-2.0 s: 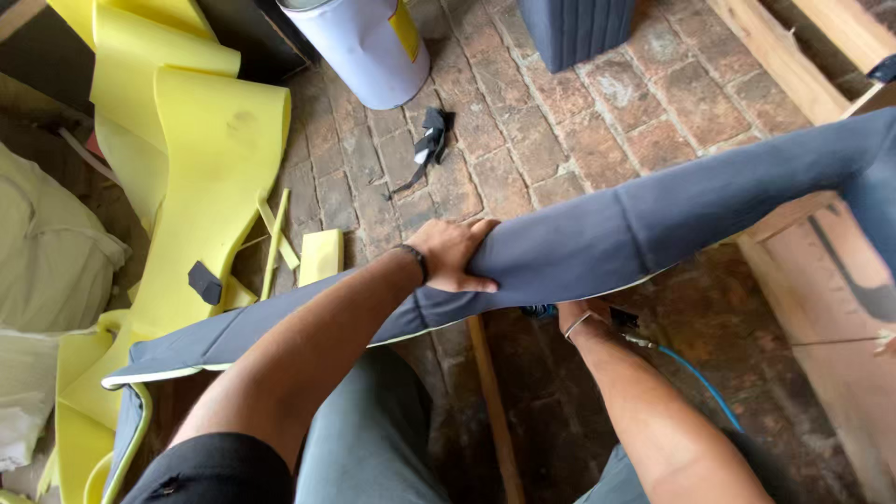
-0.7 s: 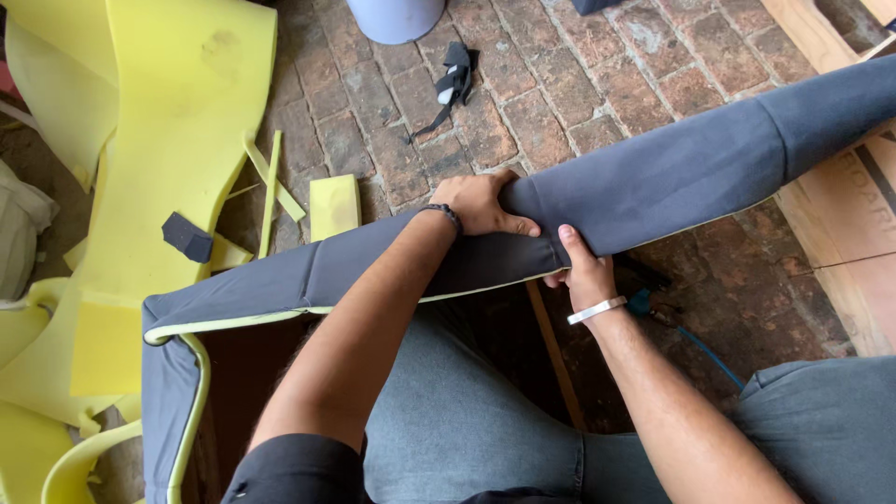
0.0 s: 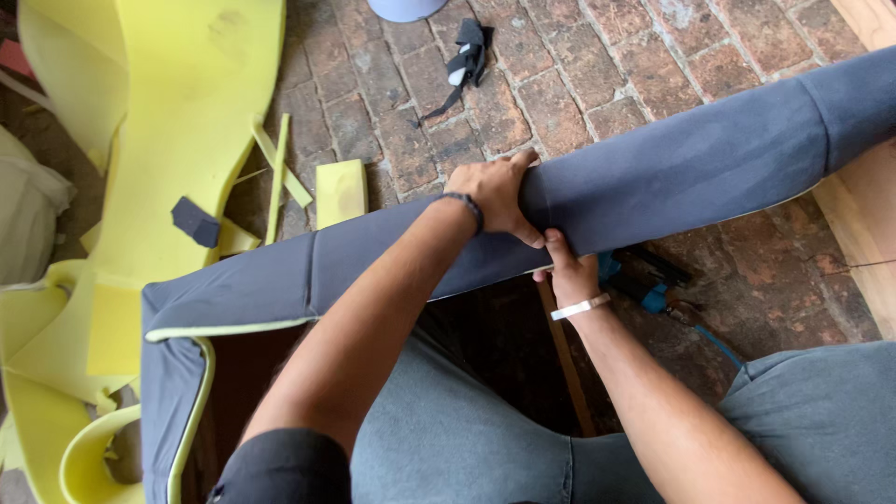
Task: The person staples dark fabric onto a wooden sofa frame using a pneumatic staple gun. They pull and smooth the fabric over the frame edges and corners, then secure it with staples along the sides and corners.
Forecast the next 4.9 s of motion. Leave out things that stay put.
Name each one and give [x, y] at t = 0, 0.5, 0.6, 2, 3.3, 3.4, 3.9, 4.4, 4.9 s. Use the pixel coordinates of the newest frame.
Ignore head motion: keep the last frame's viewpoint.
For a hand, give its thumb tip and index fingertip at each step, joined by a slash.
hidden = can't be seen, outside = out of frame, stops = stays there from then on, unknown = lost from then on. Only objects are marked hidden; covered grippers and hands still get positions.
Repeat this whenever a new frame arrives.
blue and black pneumatic staple gun: [634, 277] [634, 277] [634, 277] [575, 287] [564, 275] [558, 274] [597, 261] [695, 270] [695, 270]
dark grey upholstery fabric cover: [532, 217] [528, 202] [529, 201] [543, 189] [548, 184] [547, 188] [540, 188] [559, 180] [557, 190]
left hand: [537, 247]/[523, 152] [519, 193]/[519, 155] [518, 192]/[519, 154] [524, 211]/[537, 157] [522, 202]/[542, 157] [525, 205]/[542, 158] [520, 203]/[537, 158] [582, 209]/[546, 140] [588, 208]/[551, 151]
right hand: [552, 229]/[547, 229] [546, 248]/[560, 270] [644, 316]/[634, 286] [576, 282]/[570, 284] [567, 268]/[557, 268] [561, 264]/[564, 277] [592, 246]/[594, 252] [717, 238]/[722, 229] [779, 109]/[732, 161]

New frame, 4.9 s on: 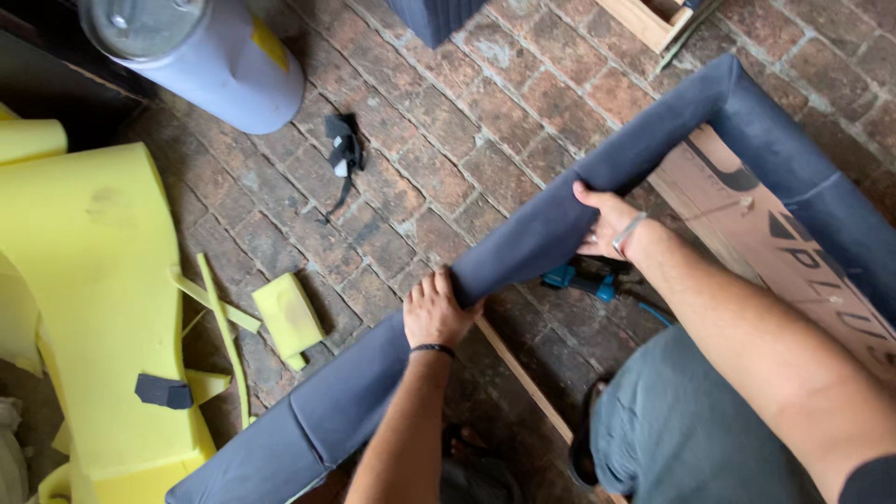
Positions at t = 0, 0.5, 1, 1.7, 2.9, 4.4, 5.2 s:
blue and black pneumatic staple gun: [580, 279] [580, 279] [580, 279] [580, 279] [580, 265] [611, 252] [637, 240]
dark grey upholstery fabric cover: [455, 287] [456, 282] [459, 285] [480, 272] [490, 266] [496, 262] [497, 264]
left hand: [481, 300]/[439, 264] [483, 299]/[441, 266] [486, 300]/[446, 269] [493, 251]/[464, 243] [570, 198]/[568, 161] [573, 200]/[581, 160] [590, 206]/[584, 155]
right hand: [579, 183]/[569, 209] [578, 181]/[569, 188] [592, 193]/[577, 193] [611, 217]/[608, 211] [595, 288]/[587, 279] [616, 250]/[609, 254] [655, 219]/[617, 225]

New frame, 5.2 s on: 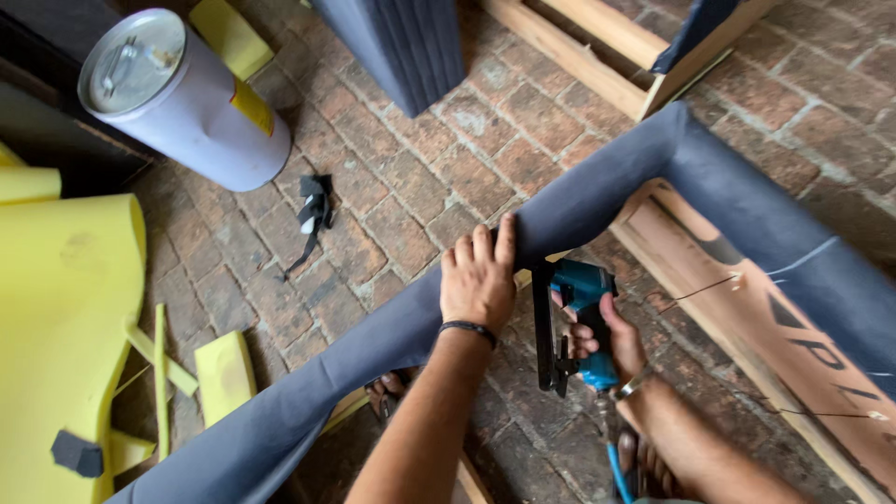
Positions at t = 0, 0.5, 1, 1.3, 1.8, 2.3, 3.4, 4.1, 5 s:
blue and black pneumatic staple gun: [575, 319] [632, 299] [612, 282] [614, 275] [601, 286] [574, 304] [496, 374] [523, 373] [507, 358]
dark grey upholstery fabric cover: [392, 336] [442, 293] [452, 298] [440, 303] [440, 303] [417, 320] [358, 359] [377, 346] [338, 366]
left hand: [514, 273]/[503, 212] [588, 183]/[569, 151] [569, 207]/[599, 155] [570, 209]/[593, 159] [573, 211]/[595, 160] [535, 229]/[542, 180] [398, 289]/[393, 301] [433, 308]/[442, 270] [413, 319]/[415, 275]
right hand: [604, 295]/[563, 301] [657, 290]/[631, 284] [637, 273]/[612, 275] [638, 260]/[619, 263] [619, 269]/[604, 276] [595, 282]/[580, 293] [467, 331]/[465, 334] [493, 308]/[461, 284] [501, 407]/[501, 364]

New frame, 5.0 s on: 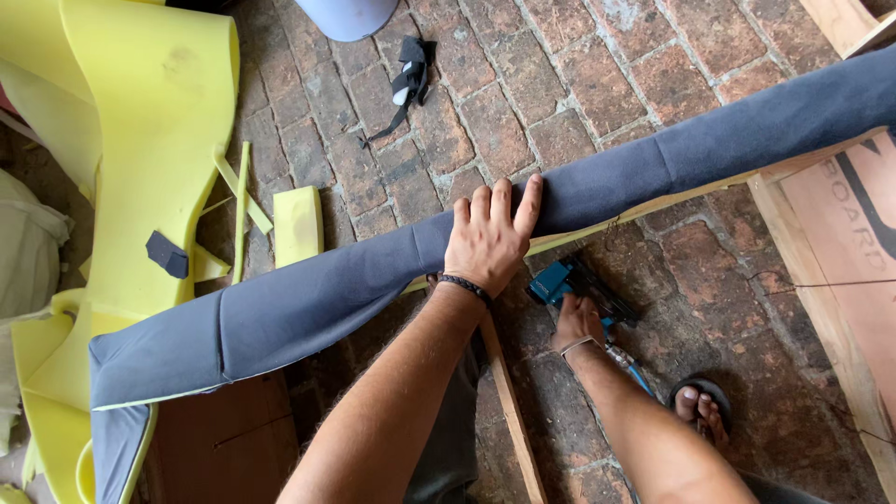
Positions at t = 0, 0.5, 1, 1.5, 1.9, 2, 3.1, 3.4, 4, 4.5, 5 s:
blue and black pneumatic staple gun: [575, 293] [555, 314] [538, 308] [535, 305] [601, 306] [604, 304] [552, 314] [520, 336] [491, 335] [476, 329] [484, 331]
dark grey upholstery fabric cover: [427, 249] [432, 249] [429, 250] [433, 253] [444, 242] [455, 249] [430, 251] [410, 265] [401, 268] [394, 257] [396, 257]
left hand: [514, 223]/[533, 174] [518, 228]/[549, 185] [513, 230]/[551, 187] [514, 266]/[550, 182] [589, 232]/[581, 147] [591, 223]/[598, 147] [474, 291]/[465, 205] [484, 265]/[474, 195] [437, 228]/[438, 214] [409, 219]/[408, 229] [401, 221]/[404, 235]
right hand: [556, 336]/[568, 296] [557, 302]/[553, 302] [558, 294]/[547, 302] [549, 287]/[555, 311] [621, 304]/[623, 332] [625, 297]/[616, 304] [564, 303]/[567, 321] [534, 323]/[540, 345] [506, 317]/[488, 317] [485, 314]/[497, 338] [500, 314]/[482, 319]

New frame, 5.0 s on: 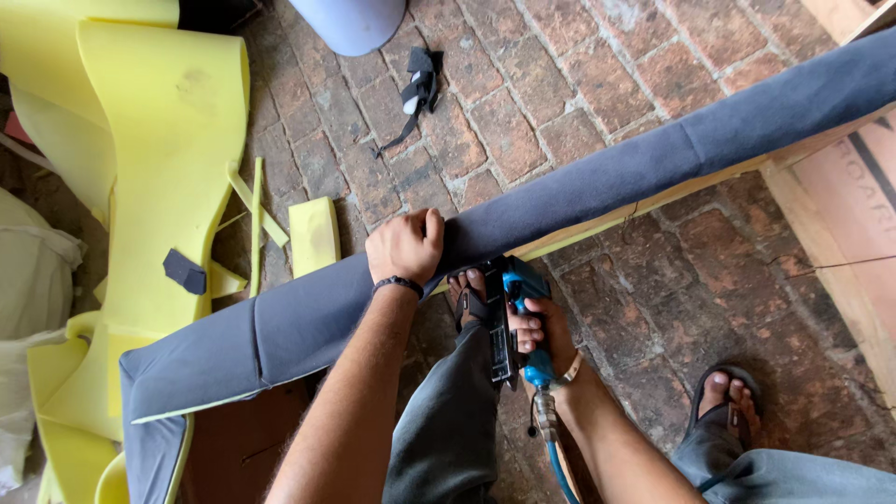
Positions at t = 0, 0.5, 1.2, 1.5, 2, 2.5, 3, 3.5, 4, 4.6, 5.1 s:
blue and black pneumatic staple gun: [517, 319] [503, 341] [361, 396] [352, 402] [368, 385] [292, 436] [292, 436] [292, 436] [393, 383] [382, 389] [390, 390]
dark grey upholstery fabric cover: [427, 249] [391, 281] [220, 401] [196, 417] [109, 428] [121, 393] [191, 369] [235, 341] [201, 366] [215, 363] [207, 368]
left hand: [433, 212]/[433, 228] [416, 254]/[417, 239] [217, 492]/outside [203, 491]/outside [203, 488]/[125, 502] [198, 488]/[122, 503] [183, 457]/[117, 467] [190, 389]/[119, 378] [161, 390]/[119, 374] [173, 385]/[123, 373] [186, 386]/[117, 379]
right hand: [528, 303]/[511, 309] [511, 319]/[498, 324] [411, 399]/[379, 352] [398, 399]/[366, 361] [395, 396]/[377, 369] [173, 403]/[191, 365] [232, 370]/[245, 347] [256, 357]/[255, 347] [388, 401]/[382, 378] [409, 392]/[391, 369] [420, 382]/[406, 365]

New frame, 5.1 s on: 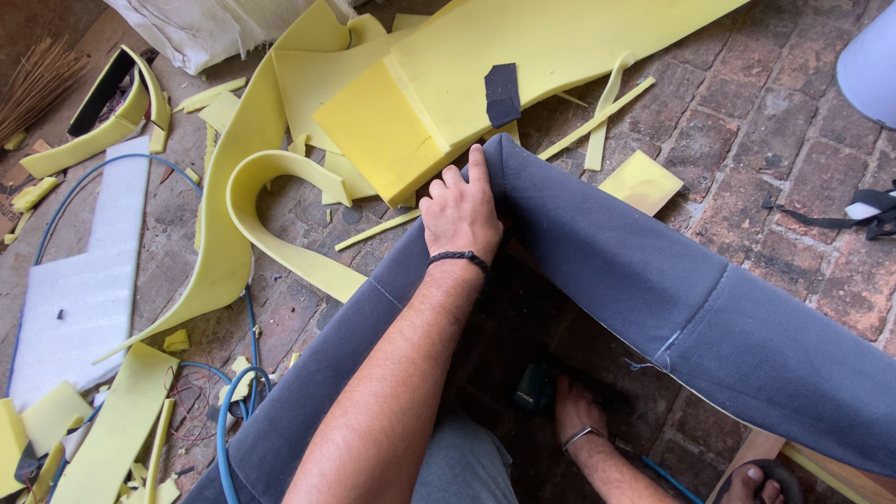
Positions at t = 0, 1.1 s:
blue and black pneumatic staple gun: [552, 392] [874, 416]
dark grey upholstery fabric cover: [644, 277] [735, 287]
left hand: [496, 217]/[472, 146] outside
right hand: [566, 411]/[565, 380] outside

